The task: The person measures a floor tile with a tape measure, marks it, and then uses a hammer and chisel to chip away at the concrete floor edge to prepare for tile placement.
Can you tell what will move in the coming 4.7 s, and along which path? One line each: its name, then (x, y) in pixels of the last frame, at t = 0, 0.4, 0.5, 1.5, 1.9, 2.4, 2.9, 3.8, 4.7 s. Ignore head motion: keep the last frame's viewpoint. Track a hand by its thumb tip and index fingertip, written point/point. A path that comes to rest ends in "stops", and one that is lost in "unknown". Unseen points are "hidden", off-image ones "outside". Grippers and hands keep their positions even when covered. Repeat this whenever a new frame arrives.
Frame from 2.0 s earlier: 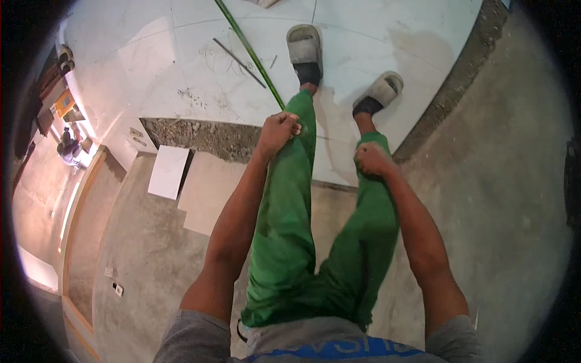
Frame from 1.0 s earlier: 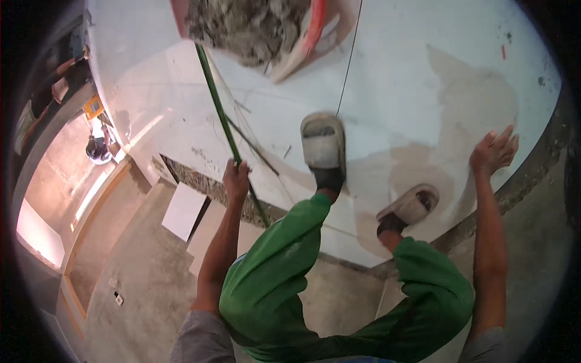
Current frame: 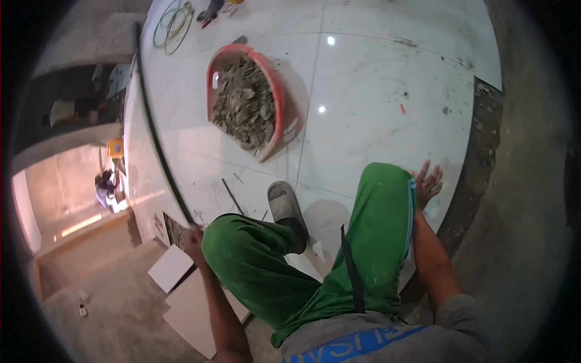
green measuring tape strip: (177, 195) (165, 146) (191, 152) (284, 121) (251, 94) (291, 146) (345, 124) (406, 56) (412, 56)
broken red basin of rubble: (245, 102) (245, 102) (245, 102) (248, 77) (232, 54) stops
left hand: (191, 224)/(201, 235) (129, 132)/(138, 137) (158, 136)/(164, 143) (268, 116)/(273, 110) (238, 90)/(243, 85) (275, 128)/(286, 132) (321, 131)/(320, 120) (405, 54)/(408, 54) (410, 53)/(418, 53)
right hand: (414, 173)/(431, 162) (416, 173)/(433, 163) (417, 173)/(433, 163) (423, 180)/(437, 166) (419, 179)/(433, 165) (416, 177)/(430, 166) (417, 178)/(434, 168) (446, 176)/(464, 178) (446, 177)/(462, 179)

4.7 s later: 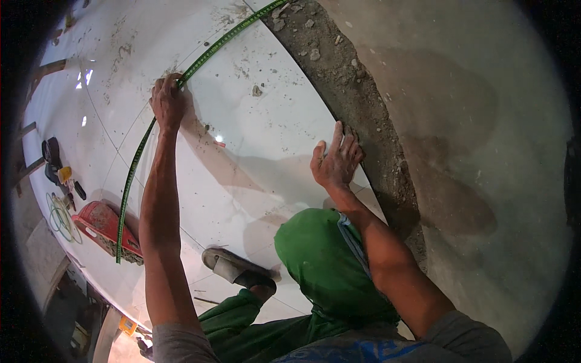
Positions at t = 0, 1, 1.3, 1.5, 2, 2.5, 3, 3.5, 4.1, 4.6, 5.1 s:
green measuring tape strip: (182, 82) (177, 87) (177, 86) (175, 83) (178, 80) (175, 85) (175, 84) (175, 86) (174, 109) (172, 118) (168, 118)
left hand: (175, 86)/(180, 76) (189, 78)/(183, 82) (192, 68)/(185, 72) (190, 66)/(183, 70) (188, 68)/(181, 74) (189, 67)/(180, 73) (189, 67)/(181, 73) (192, 67)/(184, 71) (198, 74)/(193, 75) (197, 76)/(191, 76) (186, 87)/(182, 88)

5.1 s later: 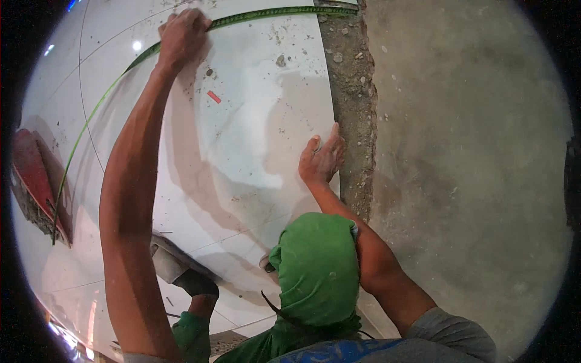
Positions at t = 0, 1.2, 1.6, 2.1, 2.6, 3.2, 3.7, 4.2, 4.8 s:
green measuring tape strip: (162, 45) (255, 170) (272, 223) (275, 221) (284, 228) (283, 225) (279, 224) (278, 227) (284, 227)
left hand: (204, 21)/(197, 21) (228, 159)/(223, 160) (257, 212)/(254, 210) (257, 209)/(258, 200) (263, 210)/(261, 205) (263, 213)/(262, 211) (261, 211)/(257, 210) (260, 211)/(257, 210) (255, 212)/(253, 211)
right hand: (315, 138)/(339, 126) (351, 160)/(354, 155) (351, 178)/(347, 173) (358, 178)/(352, 178) (357, 179)/(350, 177) (357, 179)/(349, 178) (358, 181)/(351, 179) (358, 182)/(350, 182) (357, 185)/(348, 184)

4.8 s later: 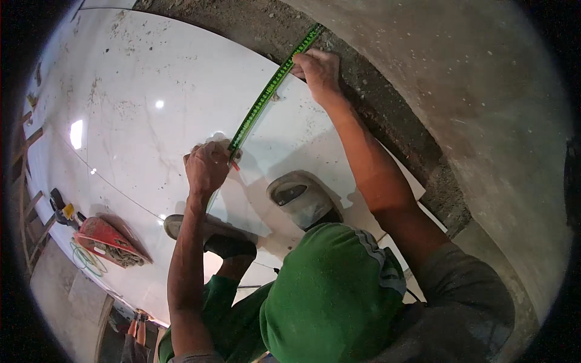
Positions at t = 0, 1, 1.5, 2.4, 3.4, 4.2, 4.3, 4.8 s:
green measuring tape strip: (231, 151) (236, 148) (217, 148) (116, 121) (157, 146) stops
left hand: (225, 155)/(225, 156) (223, 153)/(227, 152) (213, 151)/(212, 149) (126, 115)/(126, 112) (117, 100)/(109, 104) (118, 108)/(110, 114) (122, 104)/(119, 109) (107, 106)/(106, 113)
right hand: (296, 56)/(295, 64) (294, 57)/(293, 61) (288, 59)/(291, 64) (257, 57)/(261, 53) outside (147, 64)/(140, 49) (153, 63)/(143, 52) (159, 57)/(147, 52)

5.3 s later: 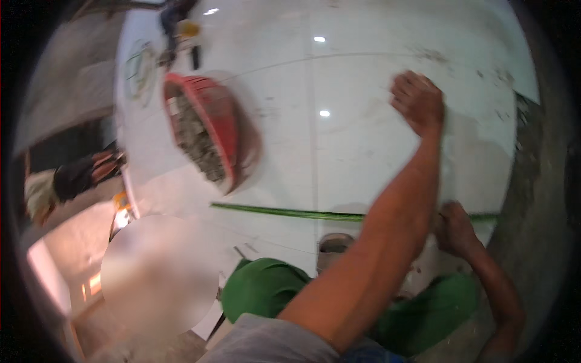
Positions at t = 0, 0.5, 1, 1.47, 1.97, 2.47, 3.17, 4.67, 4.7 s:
green measuring tape strip: (350, 217) (313, 191) (280, 168) (254, 150) stops
left hand: (413, 75)/(402, 75) (413, 73)/(393, 72) (411, 66)/(386, 62) (375, 152)/(389, 134) (289, 39)/(276, 27) unknown
right hand: (439, 228)/(436, 217) (363, 235)/(354, 216) (442, 199)/(452, 177) (454, 187)/(470, 169) (462, 181)/(480, 166) (466, 185)/(483, 169) (462, 183)/(480, 178) outside outside

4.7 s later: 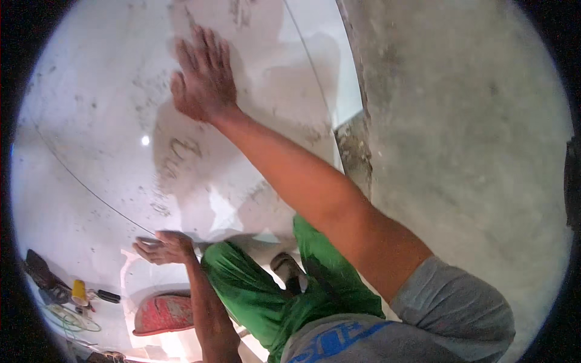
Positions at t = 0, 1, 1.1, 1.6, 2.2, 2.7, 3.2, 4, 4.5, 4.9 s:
right hand: (177, 78)/(185, 42) (193, 86)/(202, 53) (186, 74)/(196, 41) unknown

